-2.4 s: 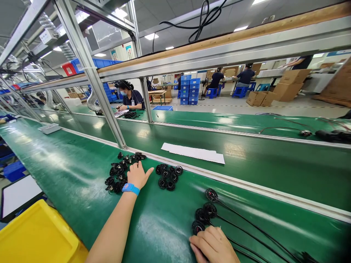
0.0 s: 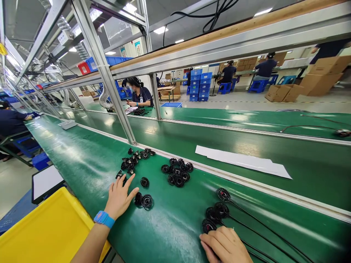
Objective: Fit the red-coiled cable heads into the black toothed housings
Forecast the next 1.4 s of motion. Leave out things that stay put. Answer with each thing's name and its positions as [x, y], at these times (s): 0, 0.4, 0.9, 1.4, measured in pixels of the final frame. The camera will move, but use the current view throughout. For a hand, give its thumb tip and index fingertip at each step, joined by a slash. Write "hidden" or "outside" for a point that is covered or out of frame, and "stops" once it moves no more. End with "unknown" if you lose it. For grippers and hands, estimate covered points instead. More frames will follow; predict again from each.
black toothed housing: [145, 182] [152, 181] stops
black toothed housing: [139, 199] [139, 195] [137, 191] [137, 191]
black toothed housing: [119, 175] [119, 175] [138, 181] [142, 184]
left hand: [135, 187]/[134, 175] [142, 195]/[144, 184] [135, 178]/[137, 174] [133, 170]/[130, 168]

